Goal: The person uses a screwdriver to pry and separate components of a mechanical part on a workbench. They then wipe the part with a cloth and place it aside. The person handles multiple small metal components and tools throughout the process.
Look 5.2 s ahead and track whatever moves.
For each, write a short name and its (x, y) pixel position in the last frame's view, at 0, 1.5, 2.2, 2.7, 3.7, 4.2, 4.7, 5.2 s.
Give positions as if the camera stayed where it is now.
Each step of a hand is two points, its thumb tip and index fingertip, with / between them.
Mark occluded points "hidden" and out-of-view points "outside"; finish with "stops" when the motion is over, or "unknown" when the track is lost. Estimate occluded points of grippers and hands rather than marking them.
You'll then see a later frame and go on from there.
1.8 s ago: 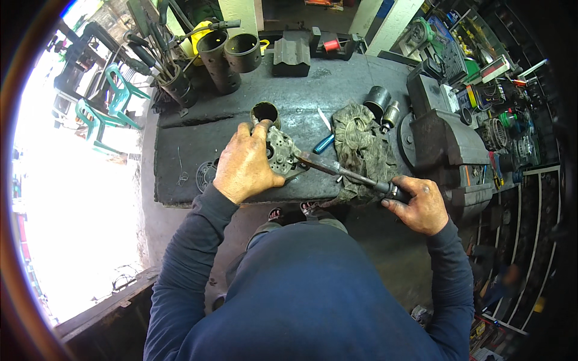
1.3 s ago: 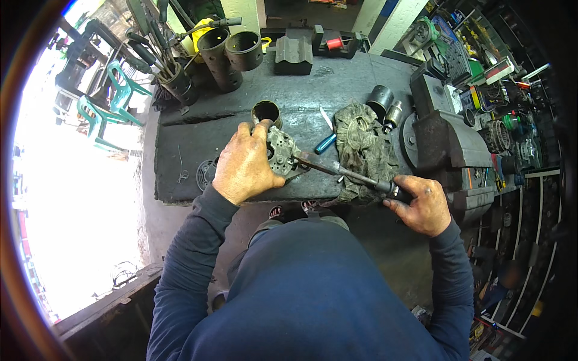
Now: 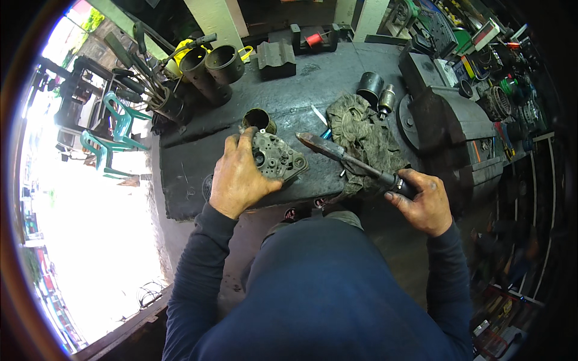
long soldering iron with black handle: (357, 163) (364, 188) (346, 192) (330, 215) (359, 209) (356, 152) (288, 77) (253, 60)
alternator body: (275, 160) (269, 165) (269, 161) (273, 162) (264, 165) stops
horseshoe-shaped rectifier plate: (268, 154) (260, 163) (262, 162) (271, 159) (243, 139) (189, 178) (185, 200) (176, 203)
left hand: (275, 180)/(249, 128) (236, 182)/(262, 130) (267, 189)/(238, 136) (267, 191)/(260, 132) (246, 167)/(225, 105) (196, 197)/(188, 163) (196, 217)/(180, 187) (201, 214)/(163, 188)
right hand: (386, 196)/(398, 173) (382, 217)/(389, 203) (379, 220)/(379, 200) (348, 252)/(359, 234) (357, 251)/(374, 243) (371, 182)/(385, 170) (307, 102)/(317, 98) (254, 72)/(256, 81)

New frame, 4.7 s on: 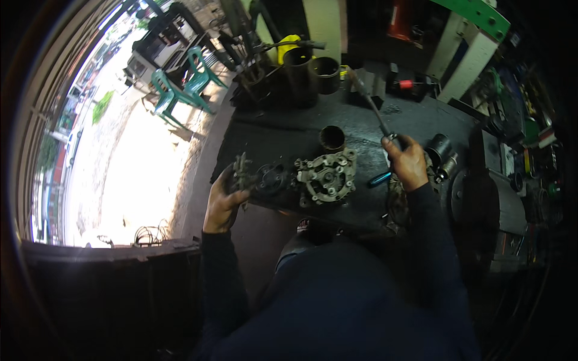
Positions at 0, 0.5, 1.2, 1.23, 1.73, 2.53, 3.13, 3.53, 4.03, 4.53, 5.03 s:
long soldering iron with black handle: (375, 110) (351, 83) (318, 89) stops
horseshoe-shaped rectifier plate: (242, 175) (231, 174) (245, 172) (247, 172) (246, 171) (253, 169) (259, 178) (271, 181) (274, 192) (278, 189) (270, 198)
small flat metal bracket: hidden hidden hidden hidden hidden hidden hidden hidden (344, 162) (290, 164) (276, 164)
left hand: (247, 194)/(240, 162) (250, 194)/(225, 155) (253, 192)/(227, 149) (255, 193)/(228, 148) (252, 191)/(214, 144) (236, 182)/(241, 173) (229, 183)/(236, 175) (238, 186)/(247, 178) (249, 196)/(255, 186) (262, 204)/(261, 188) (246, 189)/(251, 179)
right hand: (383, 140)/(392, 140) (349, 94)/(348, 102) (299, 115)/(311, 102) (285, 137)/(300, 118) (266, 167)/(272, 159) (265, 167)/(271, 156) (359, 174)/(364, 167) (340, 165)/(342, 156) (343, 159)/(346, 154) (307, 168)/(306, 156) (290, 168)/(293, 159)

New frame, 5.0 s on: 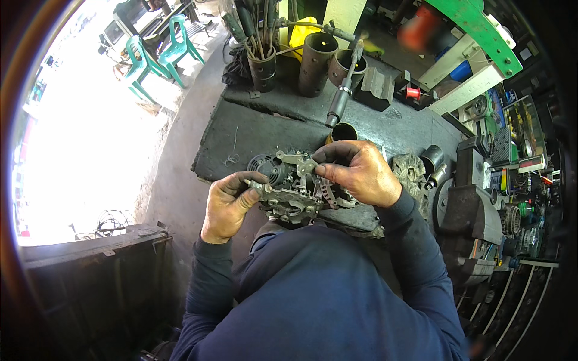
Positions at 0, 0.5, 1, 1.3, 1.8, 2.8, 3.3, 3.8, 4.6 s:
horseshoe-shaped rectifier plate: (287, 202) (286, 203) (286, 203) (287, 198) (285, 195) (270, 194) (271, 191) (261, 179) (275, 172)
small flat metal bracket: (298, 162) (292, 164) (293, 169) (292, 171) (294, 175) (281, 173) (280, 174) hidden hidden
left hand: (259, 190)/(263, 177) (247, 179)/(259, 173) (251, 180)/(263, 174) (249, 177)/(260, 169) (250, 172)/(260, 167) (239, 172)/(250, 167) (240, 172)/(250, 166) (249, 183)/(246, 163) (267, 179)/(265, 166)
right hand: (318, 171)/(316, 159) (310, 171)/(309, 161) (309, 175)/(308, 164) (313, 177)/(308, 167) (313, 180)/(308, 169) (298, 177)/(298, 176) (297, 185)/(295, 173) (284, 188)/(281, 148) (293, 180)/(290, 143)

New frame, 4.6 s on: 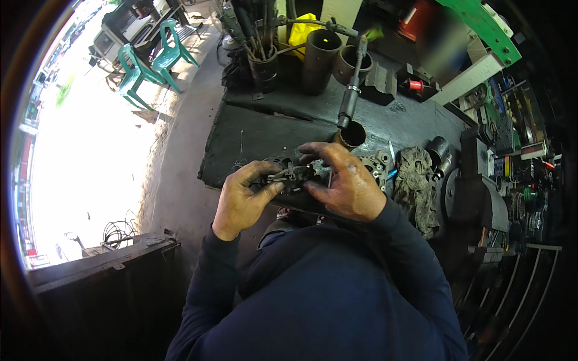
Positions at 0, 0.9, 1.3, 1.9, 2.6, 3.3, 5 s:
horseshoe-shaped rectifier plate: (289, 178) (294, 186) (278, 167) (279, 147) (277, 138) (266, 128) (269, 148)
left hand: (281, 184)/(278, 171) (287, 190)/(289, 175) (268, 175)/(262, 161) (268, 139)/(268, 133) (272, 128)/(274, 124) (257, 134)/(254, 122) (265, 168)/(271, 147)
right hand: (309, 185)/(304, 147) (297, 190)/(290, 151) (406, 184)/(431, 154) (383, 268)/(392, 258) (377, 276)/(378, 274) (376, 271)/(377, 271) (371, 259)/(380, 253)

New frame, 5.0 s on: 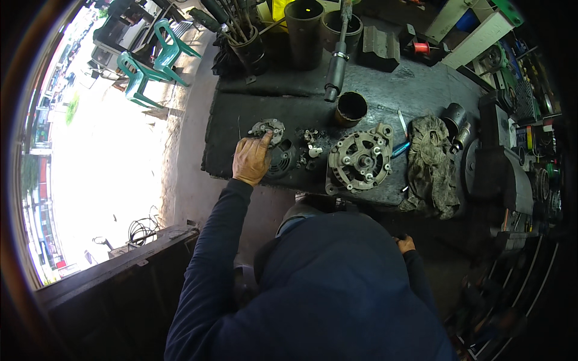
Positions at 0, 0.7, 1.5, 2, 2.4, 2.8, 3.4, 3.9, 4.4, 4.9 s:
alternator body: (360, 161) (360, 161) (360, 161) (360, 161) (360, 161) (360, 161) (364, 161) (360, 158) (360, 156) (338, 158)
left hand: (267, 152)/(270, 130) (262, 257)/(257, 253) (266, 255)/(260, 249) (255, 269)/(249, 267) (256, 257)/(254, 252) (268, 250)/(266, 246) (348, 156)/(346, 139) (342, 158)/(348, 145) (346, 155)/(343, 147) (339, 199)/(304, 144)
right hand: (391, 238)/(400, 232) (391, 228)/(397, 227) (383, 233)/(386, 230) (360, 276)/(361, 275) (362, 265)/(371, 261) (376, 255)/(377, 253) (384, 259)/(385, 258) (387, 253)/(395, 249) (414, 212)/(416, 196) (381, 147)/(376, 135)

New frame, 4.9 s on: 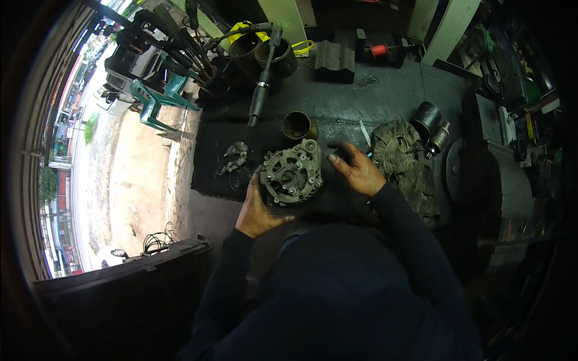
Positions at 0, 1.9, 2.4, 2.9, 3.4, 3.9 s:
alternator body: (291, 175) (309, 178) (316, 170) (326, 176) (304, 169) (303, 168)
left hand: (293, 213)/(257, 164) (273, 220)/(289, 174) (271, 217)/(297, 172) (280, 228)/(296, 175) (295, 218)/(274, 164) (310, 200)/(274, 161)
right hand: (329, 160)/(331, 149) (334, 219)/(351, 167) (336, 215)/(340, 192) (384, 167)/(361, 199) (367, 170)/(351, 182) (370, 191)/(364, 193)

